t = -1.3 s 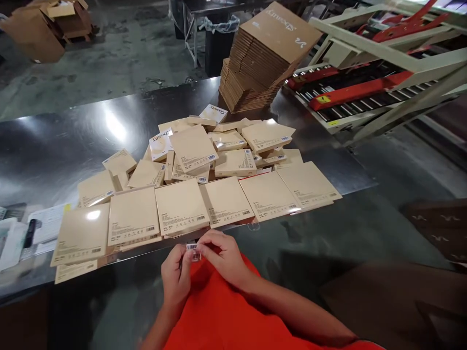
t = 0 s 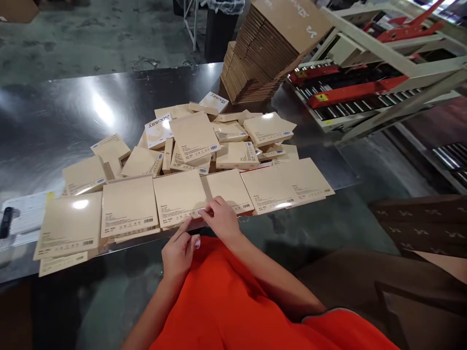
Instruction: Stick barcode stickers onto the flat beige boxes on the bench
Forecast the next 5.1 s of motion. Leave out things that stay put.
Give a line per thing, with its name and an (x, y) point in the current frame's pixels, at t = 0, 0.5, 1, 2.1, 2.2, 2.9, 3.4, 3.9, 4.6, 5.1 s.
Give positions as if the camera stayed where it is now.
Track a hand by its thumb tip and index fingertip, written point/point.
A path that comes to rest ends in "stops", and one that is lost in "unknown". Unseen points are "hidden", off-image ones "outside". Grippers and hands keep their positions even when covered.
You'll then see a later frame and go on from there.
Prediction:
strip of barcode stickers: (196, 242) (184, 239) (156, 248) (136, 247) (136, 247) (139, 249) (129, 262) (75, 266) stops
barcode sticker: hidden hidden (160, 245) (149, 219) stops
barcode sticker: hidden hidden hidden hidden hidden hidden (134, 256) (85, 259) (94, 238) (95, 237)
left hand: (195, 235)/(194, 247) (179, 235)/(185, 233) (155, 247)/(158, 249) (133, 241)/(136, 251) (133, 241)/(136, 252) (136, 241)/(139, 252) (121, 266)/(128, 252) (79, 267)/(88, 269) (70, 261)/(73, 269) (72, 260)/(73, 269)
right hand: (202, 209)/(206, 214) (202, 212)/(203, 208) (159, 247)/(161, 244) (154, 217)/(155, 222) (154, 217)/(155, 222) (162, 213)/(159, 215) (133, 269)/(132, 265) (78, 266)/(80, 267) (95, 234)/(93, 240) (99, 233)/(97, 239)

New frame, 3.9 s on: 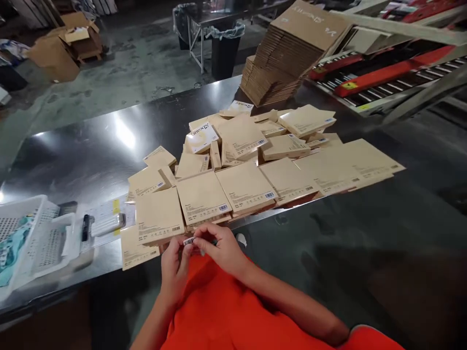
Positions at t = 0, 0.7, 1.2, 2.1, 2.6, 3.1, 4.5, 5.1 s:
strip of barcode stickers: (188, 243) (170, 251) (169, 253) (165, 250) (170, 244) (169, 223) (173, 255) (173, 254)
flat beige box: (246, 186) (246, 186) (246, 186) (245, 185) (245, 187) (241, 135) stops
flat beige box: (203, 197) (203, 197) (203, 197) (203, 197) (202, 199) (193, 161) stops
flat beige box: (159, 215) (159, 215) (159, 215) (159, 216) (160, 214) (163, 170) stops
barcode sticker: (189, 240) (183, 231) (183, 230) (173, 180) stops
left hand: (190, 244)/(193, 248) (167, 248)/(169, 256) (166, 247)/(168, 257) (161, 246)/(160, 249) (168, 237)/(166, 245) (152, 195)/(154, 194) (170, 248)/(174, 255) (169, 247)/(174, 255)
right hand: (195, 240)/(195, 242) (179, 225)/(179, 230) (182, 224)/(181, 229) (208, 224)/(208, 202) (231, 213)/(219, 195) (210, 175)/(206, 166) (185, 225)/(187, 230) (184, 227)/(185, 232)

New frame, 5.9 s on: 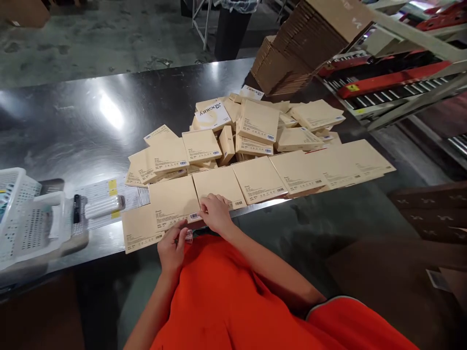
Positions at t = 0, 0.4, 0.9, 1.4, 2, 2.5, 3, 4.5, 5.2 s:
strip of barcode stickers: (188, 236) (214, 225) (246, 228) (237, 229) (230, 229) (264, 215) (297, 213) (287, 216) (324, 217)
barcode sticker: hidden (214, 224) (238, 221) (237, 205) (237, 206) (243, 207) stops
barcode sticker: hidden hidden hidden hidden hidden (268, 212) (300, 210) (285, 194) (285, 194)
left hand: (184, 229)/(188, 230) (209, 224)/(212, 224) (239, 222)/(239, 231) (237, 224)/(236, 234) (230, 223)/(230, 233) (261, 215)/(261, 219) (296, 213)/(294, 225) (285, 210)/(286, 219) (324, 218)/(317, 220)
right hand: (201, 210)/(202, 212) (217, 227)/(217, 223) (251, 216)/(251, 221) (241, 201)/(243, 207) (239, 200)/(246, 199) (274, 217)/(270, 212) (308, 212)/(308, 216) (285, 188)/(286, 189) (336, 217)/(332, 216)

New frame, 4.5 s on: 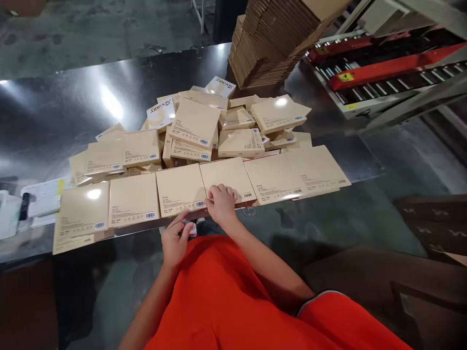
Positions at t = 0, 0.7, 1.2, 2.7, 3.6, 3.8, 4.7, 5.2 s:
strip of barcode stickers: (192, 229) (193, 239) (232, 222) (244, 223) (293, 211) (302, 211) (300, 218) (298, 218)
barcode sticker: hidden (196, 240) (237, 220) (250, 197) stops
barcode sticker: hidden hidden hidden hidden (287, 211) (295, 211) (298, 195) (293, 196)
left hand: (190, 223)/(192, 232) (193, 240)/(194, 240) (232, 223)/(231, 227) (244, 217)/(242, 227) (295, 213)/(288, 209) (301, 211)/(295, 216) (298, 210)/(297, 223) (296, 211)/(293, 224)
right hand: (206, 198)/(208, 199) (198, 241)/(200, 238) (242, 219)/(242, 225) (249, 195)/(255, 200) (301, 210)/(296, 205) (315, 210)/(312, 214) (310, 192)/(310, 197) (304, 194)/(305, 199)

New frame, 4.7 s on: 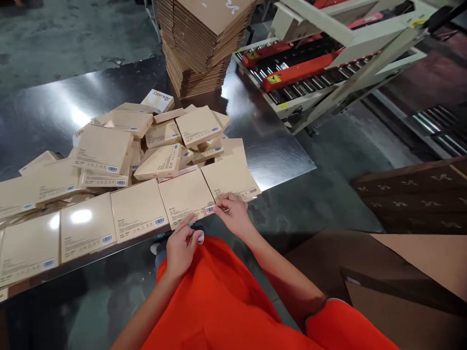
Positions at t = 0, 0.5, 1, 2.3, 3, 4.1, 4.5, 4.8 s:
strip of barcode stickers: (199, 237) (199, 237) (197, 238) (245, 228) (251, 225) (182, 237) (158, 247) (158, 241)
left hand: (198, 230)/(197, 243) (197, 230)/(193, 244) (197, 230)/(192, 244) (243, 218)/(244, 222) (249, 217)/(249, 227) (174, 232)/(178, 235) (158, 235)/(154, 246) (158, 235)/(157, 240)
right hand: (215, 207)/(216, 212) (214, 208)/(215, 213) (214, 204)/(217, 206) (263, 193)/(262, 197) (259, 191)/(261, 196) (227, 214)/(216, 189) (213, 216)/(201, 192) (214, 210)/(207, 189)

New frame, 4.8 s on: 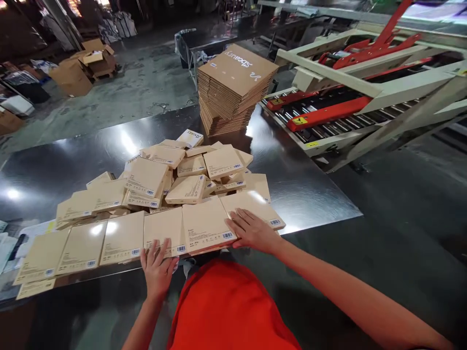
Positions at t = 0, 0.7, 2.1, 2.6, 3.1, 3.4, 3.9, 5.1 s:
strip of barcode stickers: (175, 264) (158, 239) (35, 273) (45, 276) (44, 250) (50, 251) (67, 250) (86, 252)
flat beige box: (42, 256) (42, 256) (51, 252) (54, 243) (60, 205) (55, 203) (71, 211) (69, 209)
flat beige box: (82, 247) (82, 247) (94, 242) (99, 232) (93, 202) (100, 199) (112, 200) (118, 195)
flat beige box: (123, 237) (123, 237) (138, 232) (131, 220) (123, 207) (129, 205) (138, 195) (139, 202)
flat beige box: (163, 232) (142, 179) (175, 165) stops
flat beige box: (208, 224) (201, 160) (196, 162) stops
flat beige box: (252, 211) (251, 148) (224, 159) stops
left hand: (176, 259)/(174, 264) (144, 205)/(145, 206) (29, 263)/(31, 264) (26, 255)/(27, 257) (8, 218)/(27, 213) (37, 220)/(45, 219) (76, 226)/(76, 232) (89, 241)/(91, 247)
right hand: (232, 244)/(225, 221) (225, 179)/(223, 158) (99, 265)/(98, 241) unknown

